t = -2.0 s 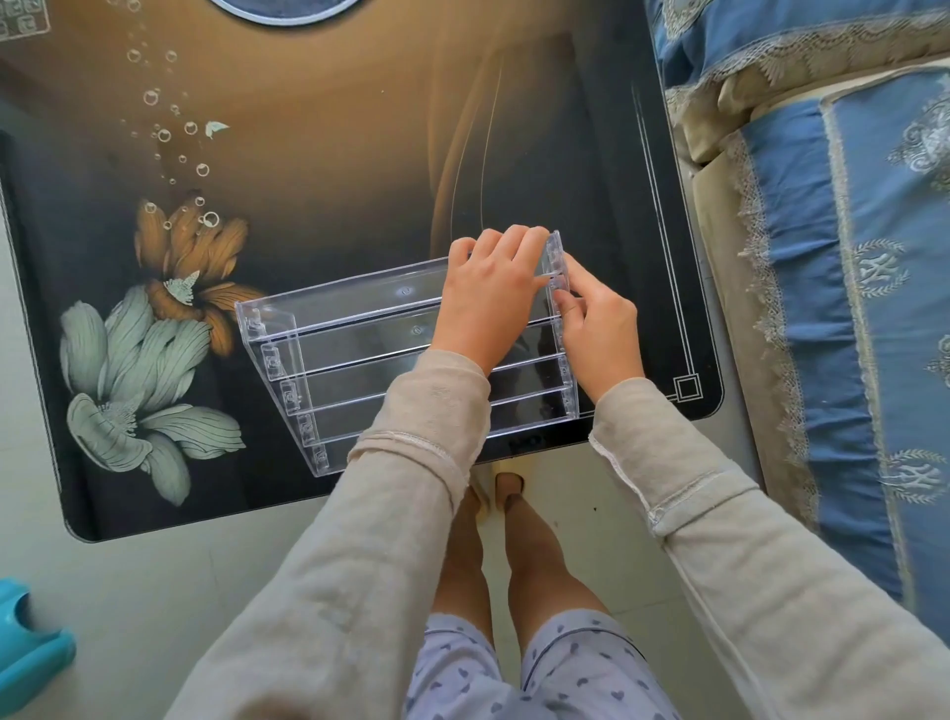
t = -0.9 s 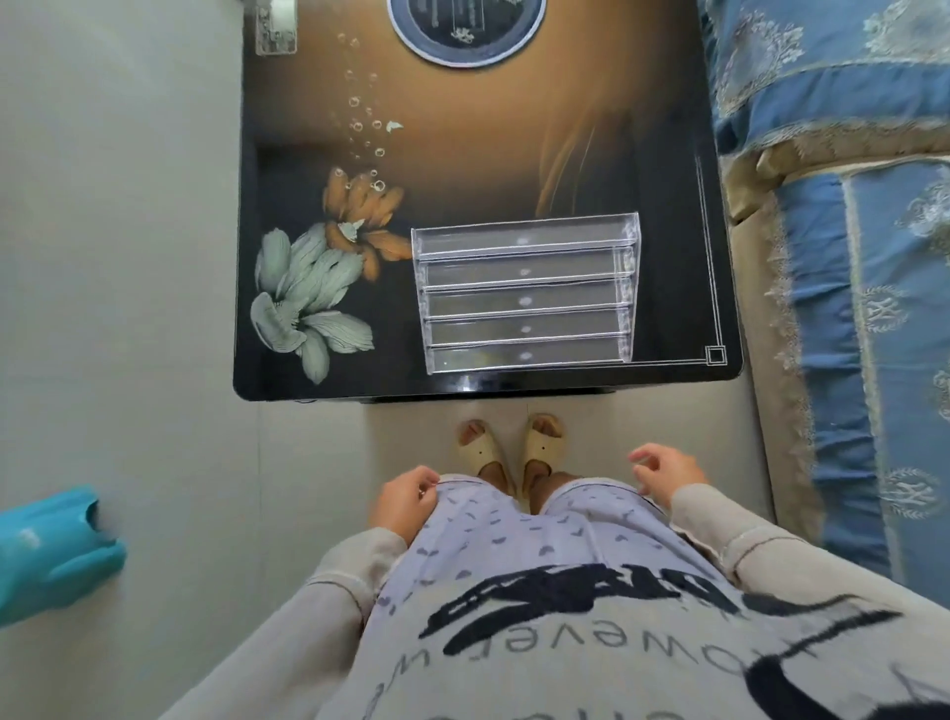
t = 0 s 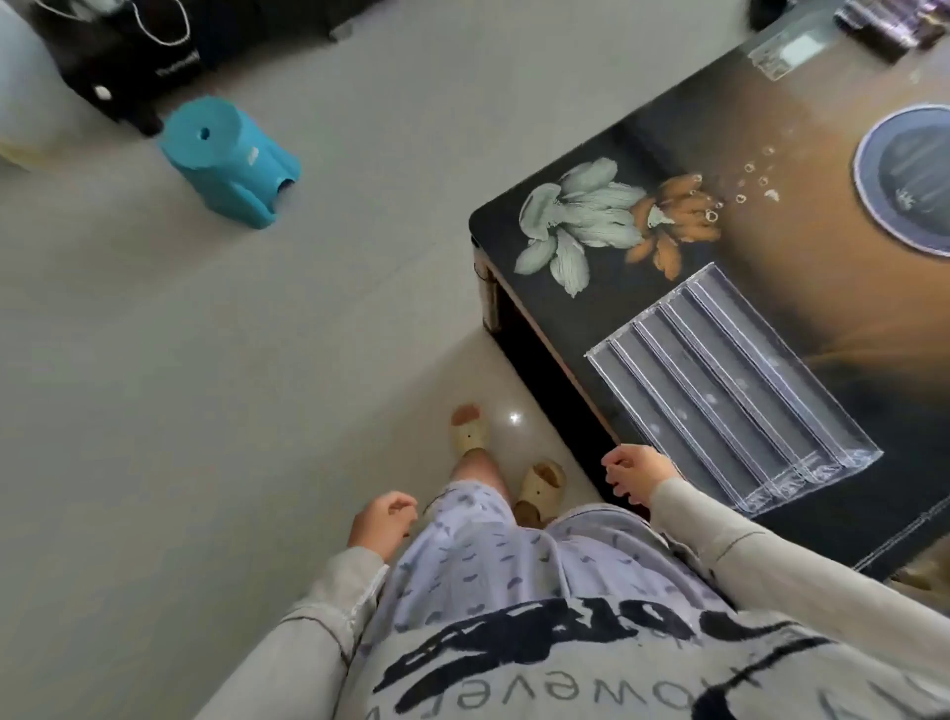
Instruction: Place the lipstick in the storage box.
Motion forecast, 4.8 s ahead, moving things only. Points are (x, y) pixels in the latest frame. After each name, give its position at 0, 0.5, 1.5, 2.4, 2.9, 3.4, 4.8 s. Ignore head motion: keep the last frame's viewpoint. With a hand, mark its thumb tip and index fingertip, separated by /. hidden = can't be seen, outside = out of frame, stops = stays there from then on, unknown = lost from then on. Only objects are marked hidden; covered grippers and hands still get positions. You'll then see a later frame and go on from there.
left hand: (405, 515)/(414, 513) (344, 512)/(357, 507) (247, 284)/(260, 286) (329, 4)/(340, 14) outside outside outside
right hand: (611, 468)/(598, 466) (512, 398)/(501, 400) (431, 246)/(426, 251) (457, 115)/(455, 118) (545, 56)/(539, 64) outside outside

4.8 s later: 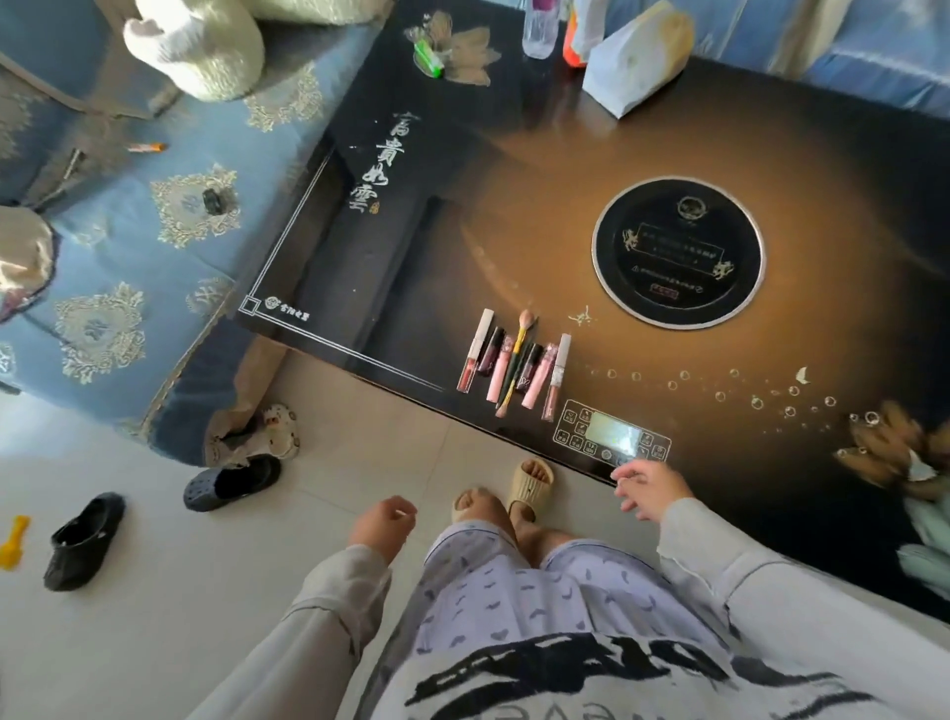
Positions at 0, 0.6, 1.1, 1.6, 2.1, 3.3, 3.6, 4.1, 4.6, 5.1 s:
square lip gloss tube with silver cap (red): (475, 350) (475, 350) (482, 330) (435, 367) (415, 455) (765, 650) (865, 671) outside outside outside
square lip gloss tube with silver cap (coral): (557, 377) (557, 377) (572, 364) (590, 443) (630, 559) outside outside outside outside outside
left hand: (402, 523)/(412, 520) (469, 344)/(461, 346) (476, 337)/(471, 332) (427, 374)/(425, 374) (417, 452)/(409, 453) (778, 657)/(756, 647) (873, 675)/(853, 655) outside outside outside
right hand: (624, 484)/(609, 480) (550, 384)/(569, 374) (565, 378)/(579, 379) (583, 458)/(593, 456) (618, 575)/(626, 577) outside outside outside outside outside

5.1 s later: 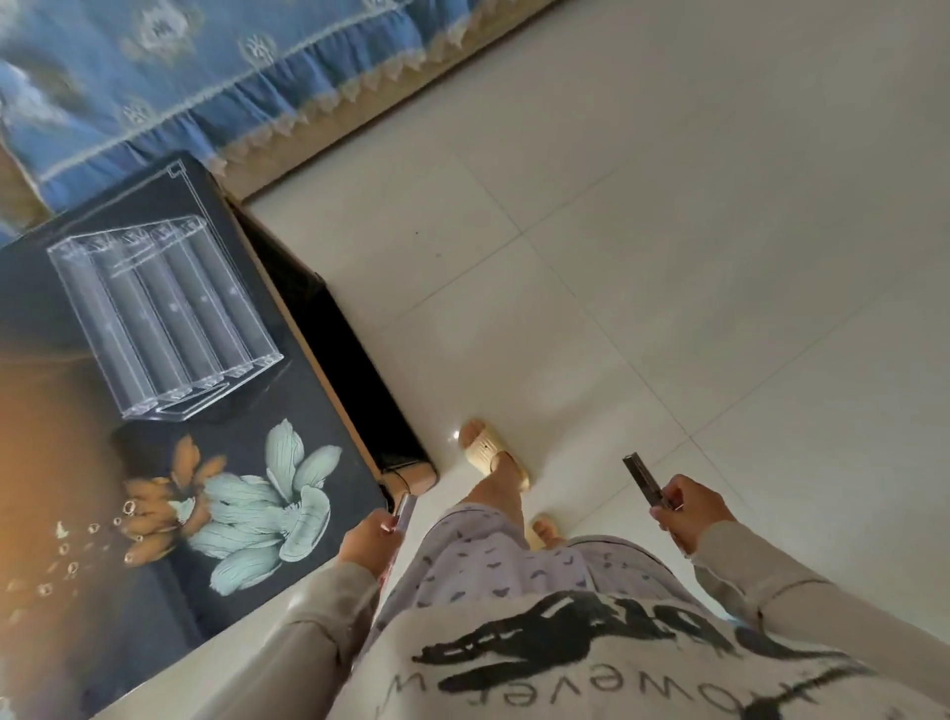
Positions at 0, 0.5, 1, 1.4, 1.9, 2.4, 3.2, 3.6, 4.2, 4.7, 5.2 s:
square lip gloss tube with silver cap (red): (401, 523) (364, 356) (374, 355) (358, 333) (238, 314) (214, 312) (16, 334) (36, 352) (39, 337) (35, 330) (44, 335)
square lip gloss tube with silver cap (coral): (649, 487) (595, 334) (494, 196) (418, 173) (304, 145) (197, 167) outside (10, 254) (27, 266) (33, 268) (36, 271)
left hand: (395, 528)/(393, 526) (363, 357)/(367, 365) (373, 362)/(377, 369) (373, 342)/(372, 329) (247, 320)/(253, 318) (233, 319)/(221, 306) (21, 328)/(15, 340) (44, 347)/(38, 356) (55, 331)/(44, 339) (50, 325)/(40, 333) (57, 329)/(48, 338)
right hand: (653, 512)/(662, 508) (602, 357)/(610, 348) (507, 199)/(512, 196) (430, 170)/(431, 164) (320, 143)/(313, 132) (208, 158)/(194, 147) (4, 232)/outside (18, 248)/(7, 260) (31, 260)/(26, 272) (33, 262)/(33, 276) (35, 266)/(33, 280)

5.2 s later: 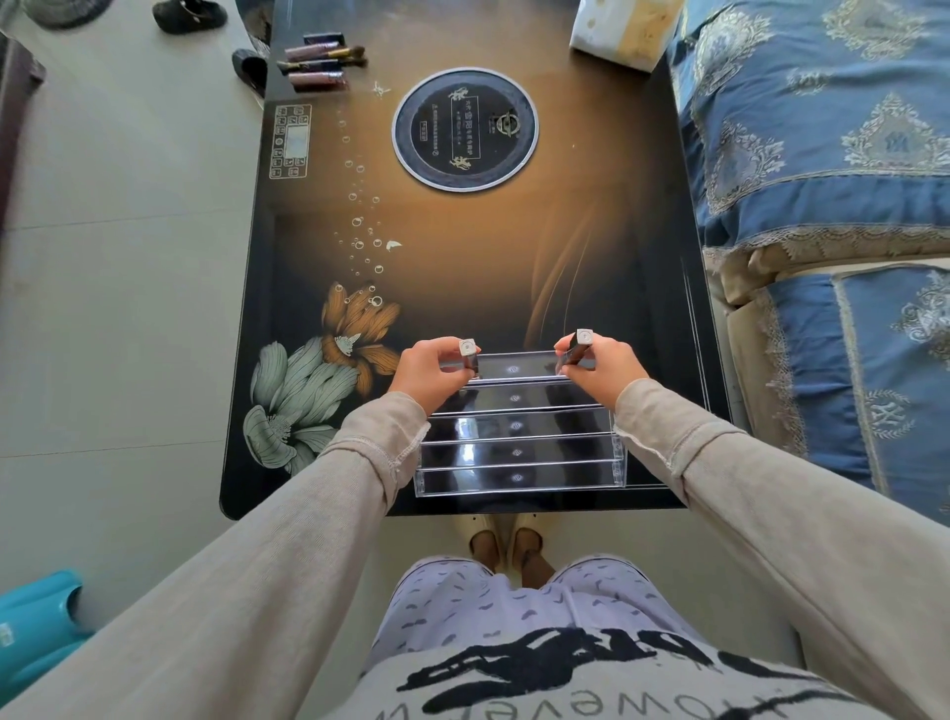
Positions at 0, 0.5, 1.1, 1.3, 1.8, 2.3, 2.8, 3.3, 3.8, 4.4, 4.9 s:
left hand: (470, 371)/(475, 353) (454, 392)/(449, 347) (393, 576)/(401, 576) (384, 558)/(391, 554) (446, 704)/(452, 693) outside outside outside outside outside outside
right hand: (562, 367)/(559, 350) (568, 375)/(566, 342) (623, 571)/(609, 567) (635, 563)/(621, 562) (593, 530)/(591, 541) (462, 590)/(464, 598) (355, 620)/(358, 618) (235, 592)/(242, 595) (113, 515)/(99, 523) (92, 445)/(94, 446) (125, 266)/(123, 269)

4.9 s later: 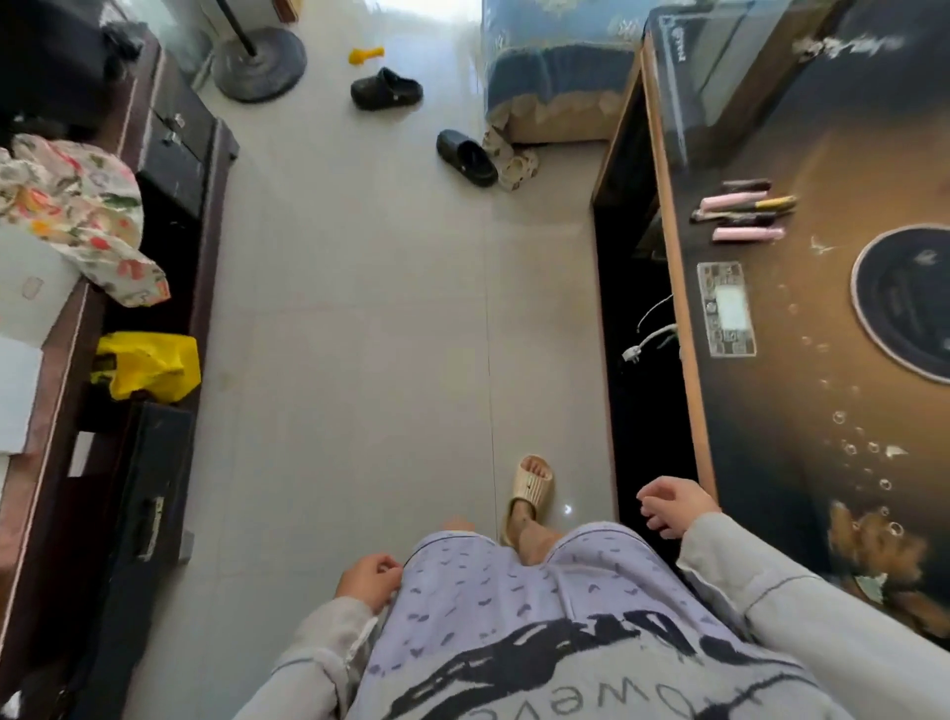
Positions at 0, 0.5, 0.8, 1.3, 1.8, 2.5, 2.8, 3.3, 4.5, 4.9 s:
pink lip gloss tube: (733, 200) (733, 200) (733, 200) (733, 200) (733, 200) (733, 200) (746, 205) (748, 209) (660, 150) (706, 168)
pink lip gloss tube: (747, 235) (747, 235) (747, 235) (747, 235) (747, 235) (747, 235) (746, 233) (751, 240) (662, 292) (568, 280)
left hand: (395, 574)/(403, 579) (427, 361)/(438, 355) (449, 229)/(458, 237) (509, 189)/(509, 201) (638, 156)/(630, 172) (758, 185)/(743, 189) (752, 193)/(744, 193) (748, 201)/(741, 200) (672, 146)/(664, 154) (728, 181)/(713, 178)
right hand: (650, 503)/(637, 501) (635, 398)/(623, 395) (608, 369)/(599, 368) (638, 311)/(630, 304) (687, 295)/(689, 278) (758, 233)/(751, 252) (762, 230)/(747, 244) (755, 239)/(753, 242) (667, 288)/(665, 288) (567, 268)/(562, 269)

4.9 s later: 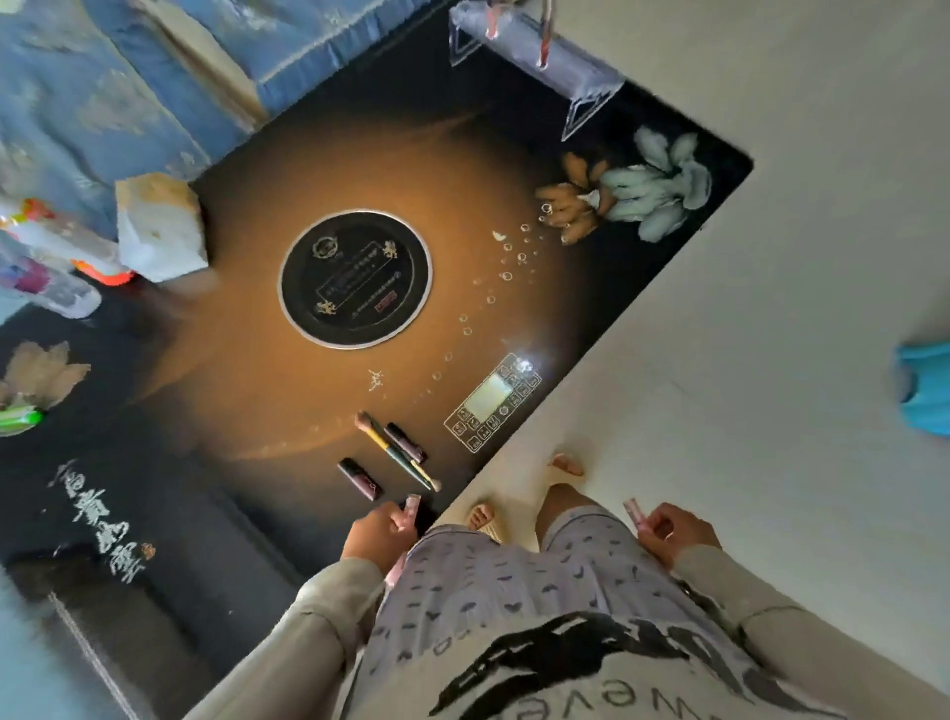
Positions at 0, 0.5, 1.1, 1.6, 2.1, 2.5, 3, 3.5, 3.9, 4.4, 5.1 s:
pink lip gloss tube: (402, 536) (520, 447) (647, 390) (730, 243) (744, 164) (751, 177) (700, 111) (653, 63) (656, 38) (624, 29) (593, 26)
pink lip gloss tube: (643, 527) (732, 549) (880, 447) (894, 363) (934, 226) (937, 105) (850, 41) outside outside outside outside
left hand: (406, 503)/(398, 521) (534, 441)/(522, 437) (660, 386)/(655, 379) (743, 237)/(739, 233) (761, 148)/(745, 156) (765, 158)/(744, 169) (705, 86)/(691, 102) (656, 41)/(649, 54) (650, 33)/(659, 12) (616, 26)/(629, 2) (587, 21)/(593, 4)
right hand: (634, 541)/(646, 543) (725, 540)/(737, 558) (870, 436)/(884, 439) (898, 343)/(891, 360) (930, 207)/(926, 221) (927, 99)/(936, 101) (843, 35)/(850, 43) outside outside outside outside

